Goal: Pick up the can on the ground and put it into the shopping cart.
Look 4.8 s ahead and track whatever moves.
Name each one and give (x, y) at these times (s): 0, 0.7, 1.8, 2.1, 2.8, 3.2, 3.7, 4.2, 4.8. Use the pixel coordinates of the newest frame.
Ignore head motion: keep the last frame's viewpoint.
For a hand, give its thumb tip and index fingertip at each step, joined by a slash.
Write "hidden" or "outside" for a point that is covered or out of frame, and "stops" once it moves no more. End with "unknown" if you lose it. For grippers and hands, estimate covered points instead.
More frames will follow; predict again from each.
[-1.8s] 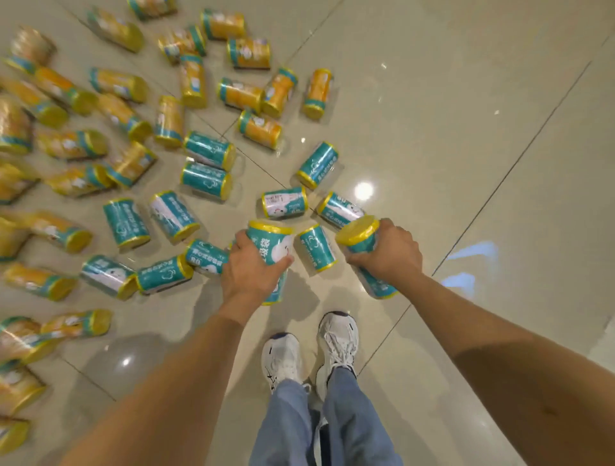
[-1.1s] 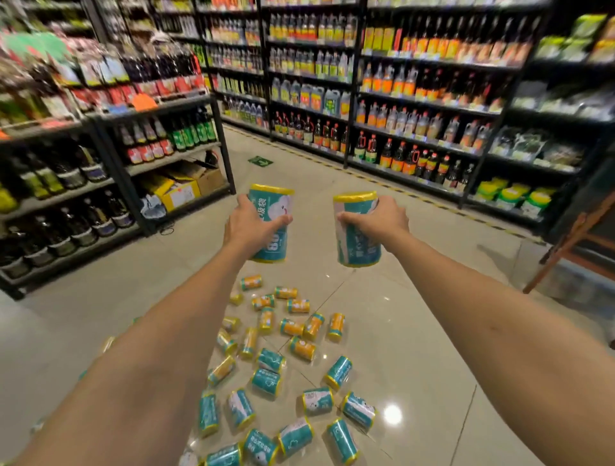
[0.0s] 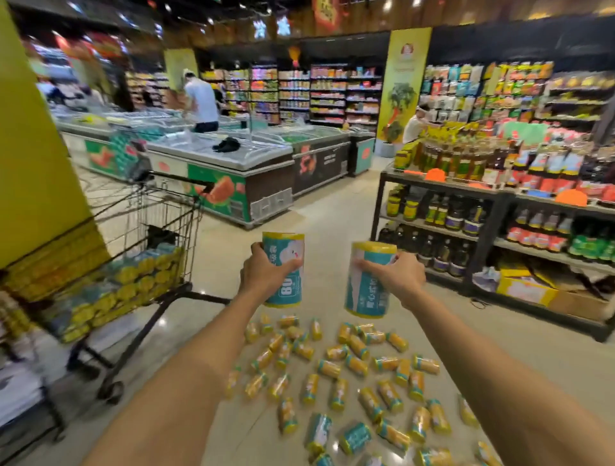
teal can with yellow ends: (283, 269) outside (23, 232) (28, 243) (63, 271) (63, 275) (62, 273) (62, 271) (60, 251)
teal can with yellow ends: (370, 280) (64, 274) (57, 196) (54, 208) (77, 251) (77, 255) (75, 256) (75, 254) (62, 179)
left hand: (292, 256)/(261, 249) (1, 290)/outside (34, 234)/(18, 239) (41, 248)/(31, 258) (75, 275)/(67, 286) (75, 279)/(67, 292) (73, 279)/(67, 290) (68, 279)/(64, 291) (38, 196)/(24, 205)
right hand: (349, 257)/(368, 266) (90, 265)/(118, 263) (64, 217)/(80, 218) (63, 233)/(77, 232) (76, 269)/(94, 265) (75, 273)/(94, 268) (76, 273)/(94, 267) (79, 271)/(94, 266) (68, 200)/(79, 197)

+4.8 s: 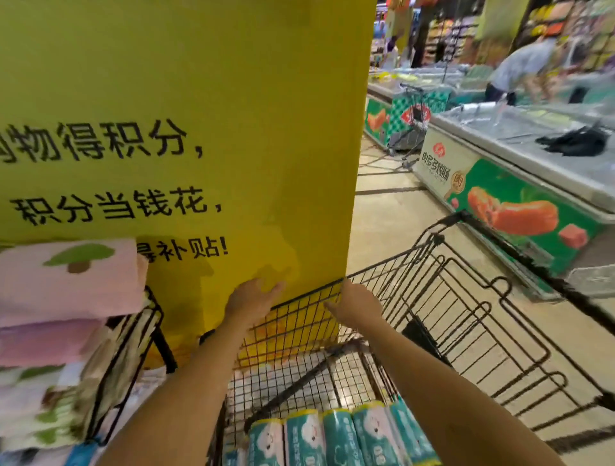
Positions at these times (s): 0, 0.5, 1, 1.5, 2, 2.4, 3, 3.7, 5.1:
left hand: (286, 275)/(267, 272) (414, 221)/(391, 189) outside unknown
right hand: (326, 292)/(345, 281) (447, 242)/(476, 228) outside unknown

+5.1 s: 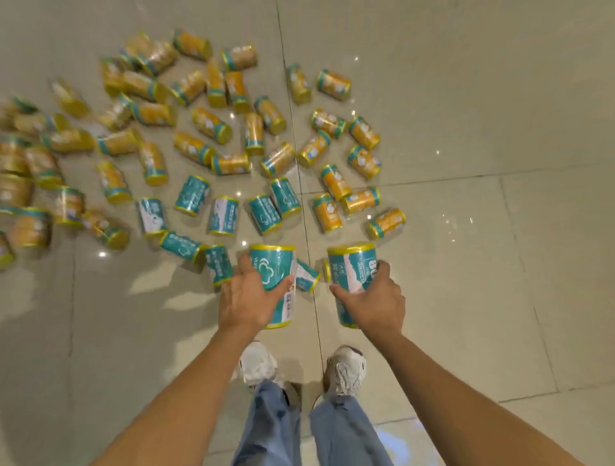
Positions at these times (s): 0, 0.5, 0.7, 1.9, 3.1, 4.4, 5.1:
teal can with yellow ends: (273, 285) hidden hidden hidden hidden outside outside
teal can with yellow ends: (354, 283) hidden hidden hidden hidden outside outside

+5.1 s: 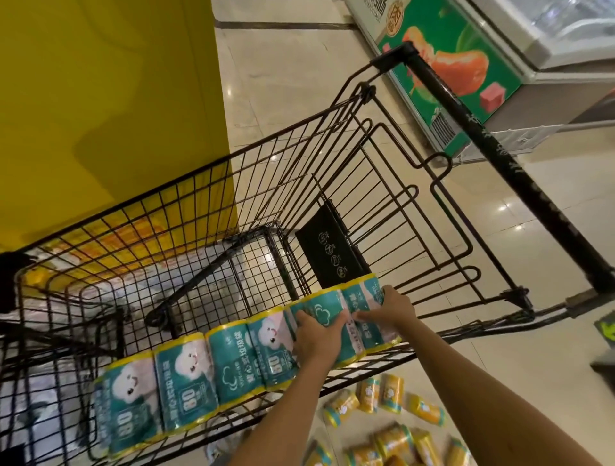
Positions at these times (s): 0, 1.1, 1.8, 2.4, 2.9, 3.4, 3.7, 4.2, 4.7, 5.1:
left hand: (344, 309)/(308, 313) (344, 207)/(297, 178) outside unknown
right hand: (354, 314)/(372, 298) (387, 216)/(416, 186) outside unknown

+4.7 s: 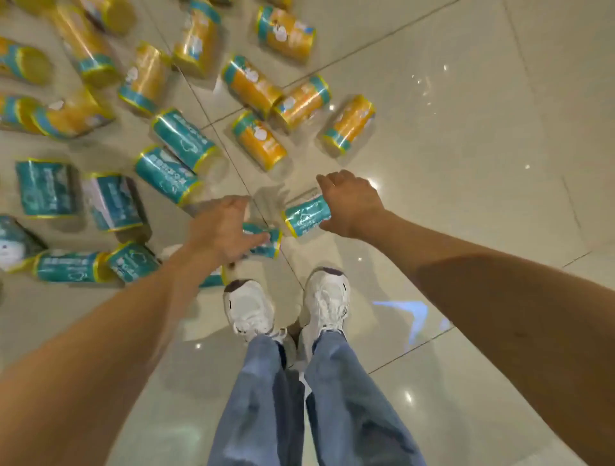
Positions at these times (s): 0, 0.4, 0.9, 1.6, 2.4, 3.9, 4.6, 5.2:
teal can with yellow ends: (256, 240) (258, 239) (259, 239) outside hidden hidden hidden hidden
left hand: (269, 233)/(246, 195) (270, 258)/(257, 235) (271, 256)/(258, 226) unknown
right hand: (320, 219)/(323, 178) (308, 228)/(297, 197) (312, 236)/(305, 204) unknown

